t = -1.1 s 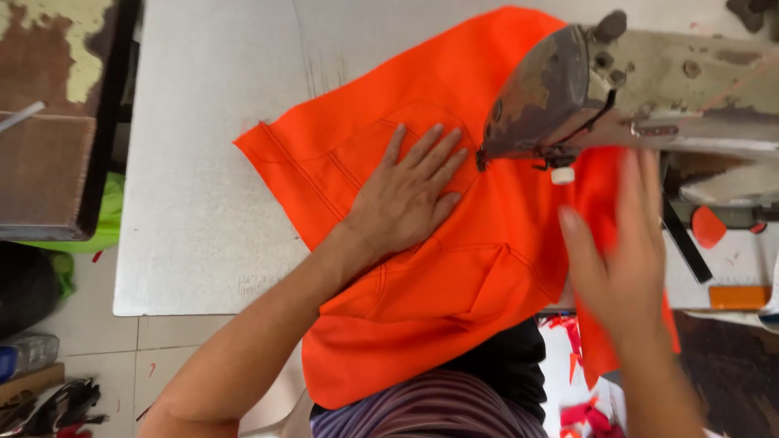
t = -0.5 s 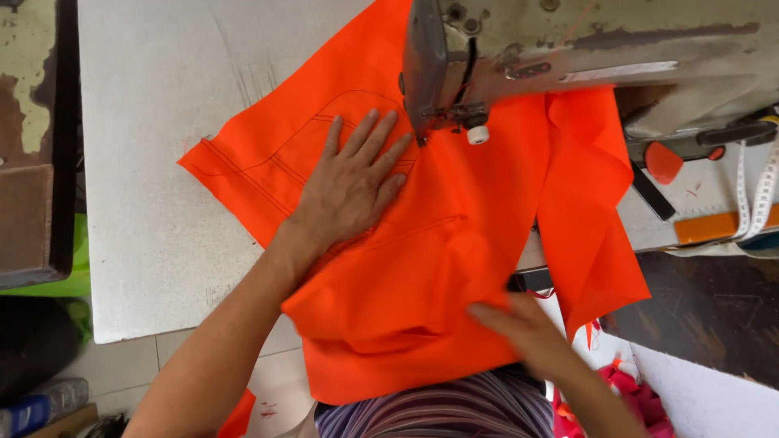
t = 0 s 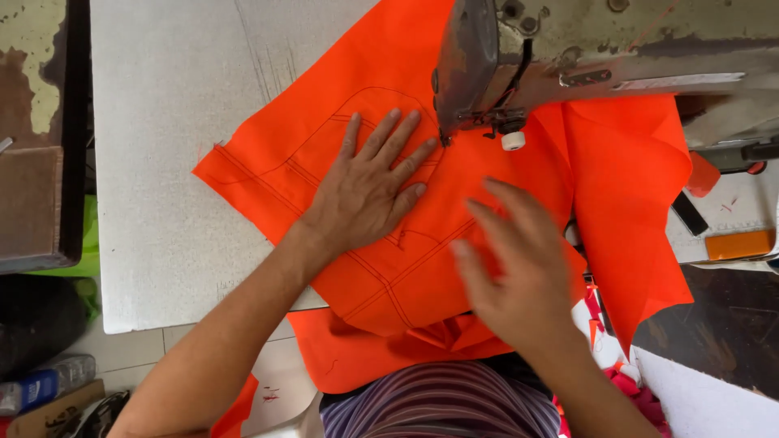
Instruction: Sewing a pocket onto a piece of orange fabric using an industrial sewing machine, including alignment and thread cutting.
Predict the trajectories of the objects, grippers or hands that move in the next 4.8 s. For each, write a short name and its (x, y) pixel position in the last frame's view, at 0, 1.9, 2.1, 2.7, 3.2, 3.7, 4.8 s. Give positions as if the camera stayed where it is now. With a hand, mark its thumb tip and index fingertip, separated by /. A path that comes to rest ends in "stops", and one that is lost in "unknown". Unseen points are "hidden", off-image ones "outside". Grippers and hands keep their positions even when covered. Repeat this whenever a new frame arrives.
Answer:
orange fabric garment with pocket: (453, 190) (469, 174) stops
left hand: (426, 189)/(435, 140) (445, 169)/(424, 124) (441, 181)/(421, 136) (379, 81)/(365, 38) (383, 192)/(406, 177) (447, 196)/(452, 200) (449, 193)/(454, 193)

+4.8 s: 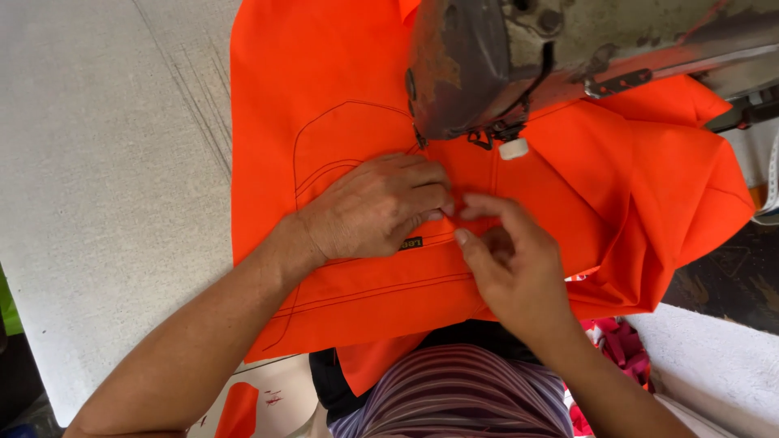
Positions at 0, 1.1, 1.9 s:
left hand: (444, 210)/(449, 208) (422, 217)/(420, 185) (421, 244)/(441, 208)
right hand: (462, 234)/(465, 205) (442, 232)/(442, 257) (446, 265)/(437, 240)

